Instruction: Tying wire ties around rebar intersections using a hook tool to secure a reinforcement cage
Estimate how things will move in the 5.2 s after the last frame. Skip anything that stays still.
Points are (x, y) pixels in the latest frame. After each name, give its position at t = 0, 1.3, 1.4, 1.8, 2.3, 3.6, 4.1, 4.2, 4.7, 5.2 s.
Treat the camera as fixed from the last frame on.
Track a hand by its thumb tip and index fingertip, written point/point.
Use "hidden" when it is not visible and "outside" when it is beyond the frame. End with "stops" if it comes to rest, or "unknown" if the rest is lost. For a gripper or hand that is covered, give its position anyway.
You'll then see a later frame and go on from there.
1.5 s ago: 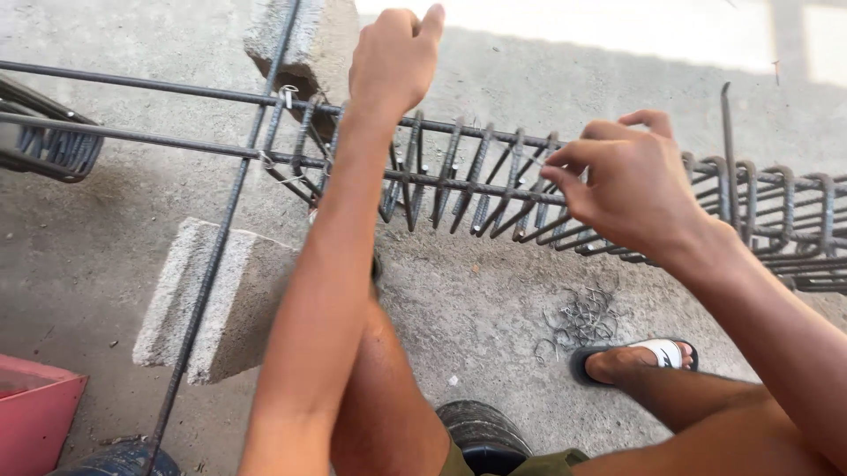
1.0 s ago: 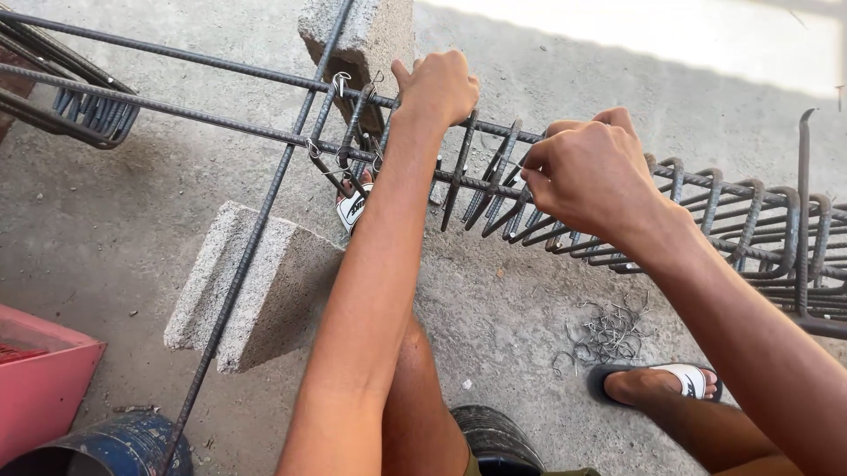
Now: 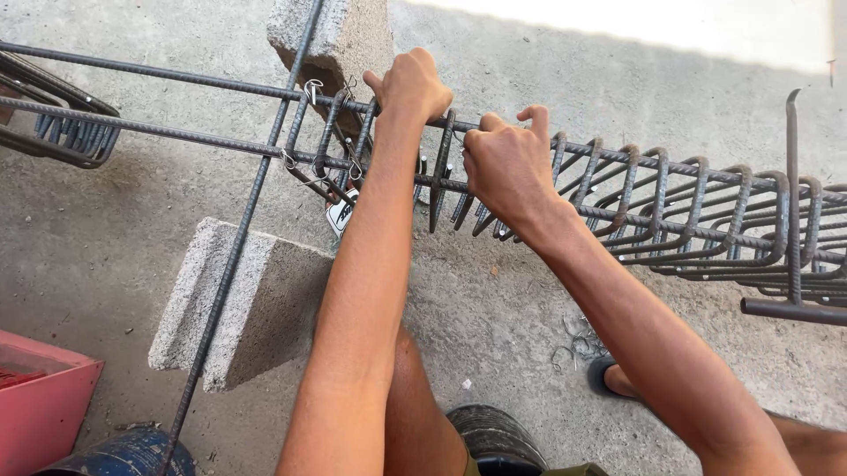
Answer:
T-handled metal hook tool: (793, 212) (793, 212) (793, 212) (793, 212) (793, 212) (793, 212) (793, 212) (833, 248) (829, 233) (719, 319)
thin wire tie: (459, 138) hidden hidden hidden hidden hidden hidden hidden hidden (455, 109)
left hand: (429, 94)/(432, 95) (458, 76)/(457, 85) (458, 80)/(459, 90) (459, 95)/(459, 101) (447, 103)/(453, 91) (489, 110)/(451, 107) (447, 93)/(444, 107) (460, 99)/(441, 107) (465, 103)/(442, 96) (470, 98)/(443, 95)
right hand: (472, 145)/(479, 161) (495, 123)/(492, 137) (502, 119)/(494, 132) (492, 101)/(485, 109) (481, 99)/(482, 96) (614, 105)/(653, 108) (772, 244)/(812, 235) (766, 258)/(812, 249) (781, 240)/(814, 246) (689, 266)/(711, 201)

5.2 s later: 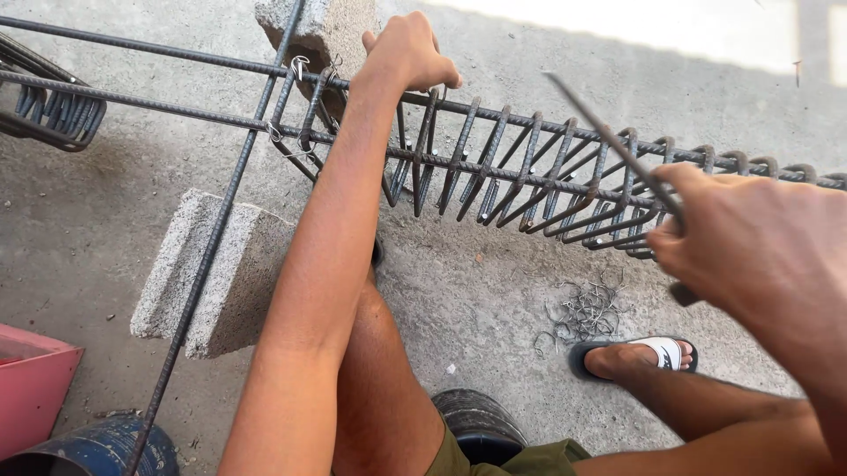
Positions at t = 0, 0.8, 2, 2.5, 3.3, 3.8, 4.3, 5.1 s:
T-handled metal hook tool: (633, 165) (515, 161) (483, 177) (482, 180) (480, 191) (494, 189) (488, 184) (511, 194)
left hand: (459, 79)/(433, 76) (458, 75)/(432, 67) (460, 77)/(433, 64) (452, 70)/(429, 67) (432, 66)/(424, 68) (430, 68)/(424, 68) (430, 77)/(429, 80) (451, 109)/(431, 102)
right hand: (665, 235)/(686, 173) (542, 205)/(559, 184) (482, 308)/(509, 197) (483, 308)/(503, 210) (501, 313)/(479, 237) (583, 280)/(496, 231) (586, 269)/(500, 225) (566, 289)/(530, 218)

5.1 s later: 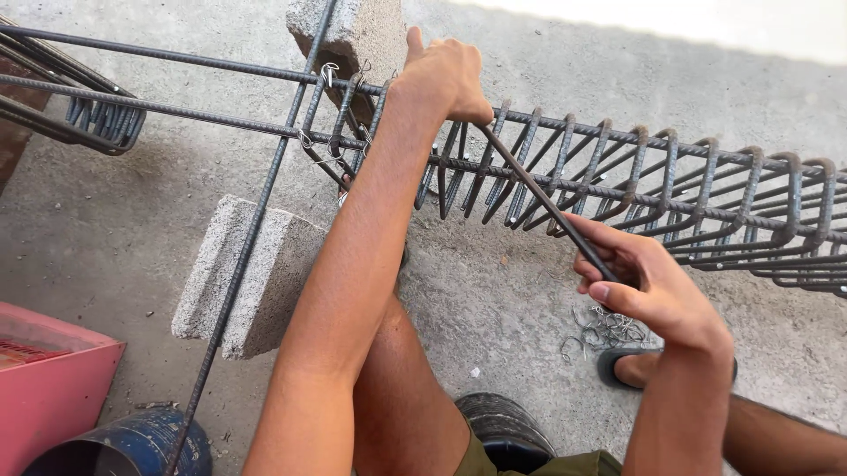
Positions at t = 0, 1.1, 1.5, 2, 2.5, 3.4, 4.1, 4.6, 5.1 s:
T-handled metal hook tool: (545, 201) (549, 209) (556, 204) (552, 184) (529, 142) (503, 144) (450, 152) (489, 157) (674, 287)
thin wire tie: hidden hidden (480, 106) (476, 101) (479, 99) (468, 86) stops
left hand: (475, 111)/(455, 103) (470, 89)/(465, 86) (486, 97)/(466, 90) (485, 91)/(472, 86) (480, 91)/(467, 84) (466, 62)/(458, 66) (409, 12)/(408, 30) (410, 17)/(408, 26) (553, 66)/(516, 107)
right hand: (595, 295)/(557, 221) (597, 325)/(569, 227) (618, 339)/(583, 242) (577, 303)/(566, 221) (514, 213)/(530, 157) (464, 243)/(507, 172) (412, 261)/(454, 189) (439, 269)/(487, 198) (573, 375)/(652, 327)

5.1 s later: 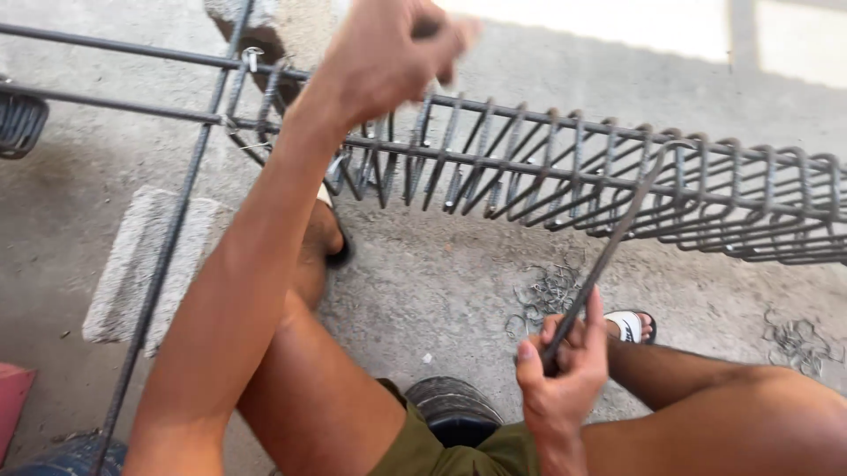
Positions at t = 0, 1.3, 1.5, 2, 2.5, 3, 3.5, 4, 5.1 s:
T-handled metal hook tool: (611, 249) (796, 241) (796, 241) (798, 252) (735, 208) (669, 149) (669, 127) (673, 125) (693, 112)
thin wire tie: hidden hidden hidden hidden hidden (585, 193) (609, 237) (610, 207) (596, 174)
left hand: (478, 37)/(448, 82) (510, 332)/(513, 333) (524, 329)/(513, 330) (520, 333)/(512, 337) (540, 315)/(539, 322) (571, 227)/(572, 229) (601, 261)/(596, 270) (604, 237)/(601, 245) (589, 168)/(565, 196)
right hand: (527, 343)/(595, 289) (737, 393)/(806, 283) (738, 387)/(811, 282) (747, 383)/(812, 283) (689, 324)/(750, 235) (628, 226)/(676, 166) (641, 218)/(692, 152) (655, 197)/(693, 151) (600, 195)/(601, 198)

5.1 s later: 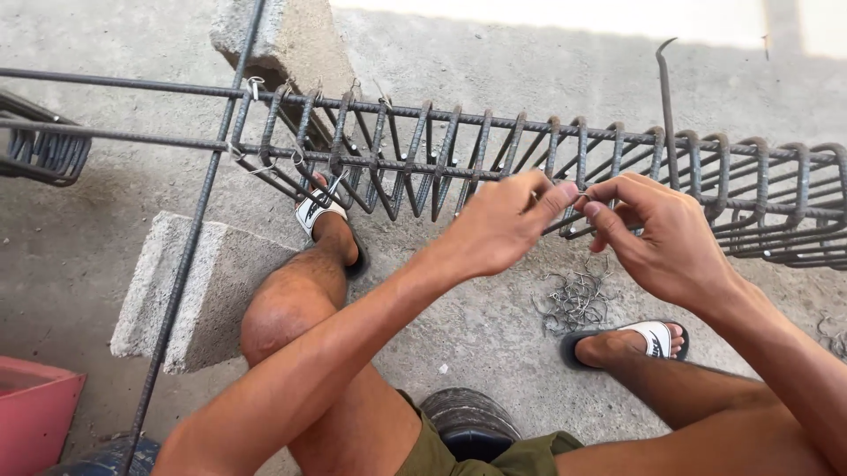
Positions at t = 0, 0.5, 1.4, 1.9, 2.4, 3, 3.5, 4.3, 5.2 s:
thin wire tie: (581, 194) (583, 186) (575, 184) (562, 185) (559, 195) (566, 195) (578, 202) (610, 170) (594, 204)
left hand: (570, 190)/(553, 216) (571, 190)/(573, 215) (572, 179)/(556, 213) (563, 177)/(546, 213) (556, 185)/(540, 220) (556, 178)/(550, 223) (566, 190)/(560, 232) (607, 154)/(586, 198) (587, 191)/(570, 230)
right hand: (586, 215)/(589, 217) (580, 214)/(579, 226) (557, 211)/(577, 227) (574, 203)/(580, 212) (563, 208)/(568, 214) (571, 210)/(581, 215) (578, 211)/(598, 241) (617, 193)/(613, 199) (586, 222)/(596, 232)

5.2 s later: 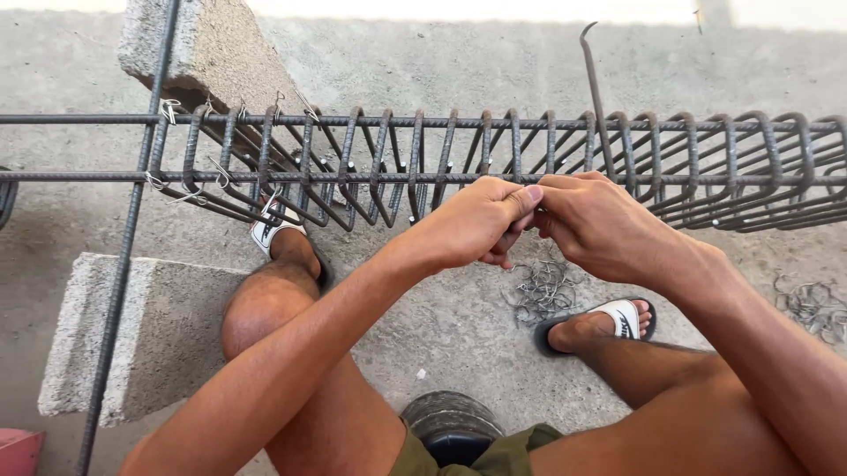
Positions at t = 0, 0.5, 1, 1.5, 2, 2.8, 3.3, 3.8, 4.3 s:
thin wire tie: (539, 201) (502, 199) (520, 179) (519, 192) (519, 194) (514, 210) (507, 203) (518, 199) (523, 202)
left hand: (529, 189)/(517, 230) (506, 211)/(478, 241) (507, 176)/(501, 189) (510, 177)/(513, 192) (508, 187)/(507, 203) (509, 193)/(502, 207) (508, 195)/(504, 215) (506, 191)/(505, 215) (510, 187)/(519, 198)
right hand: (535, 219)/(545, 229) (532, 216)/(524, 223) (538, 201)/(529, 203) (519, 214)/(536, 219) (518, 222)/(533, 231) (522, 223)/(529, 227) (523, 215)/(538, 225) (528, 217)/(544, 226) (537, 225)/(526, 233)

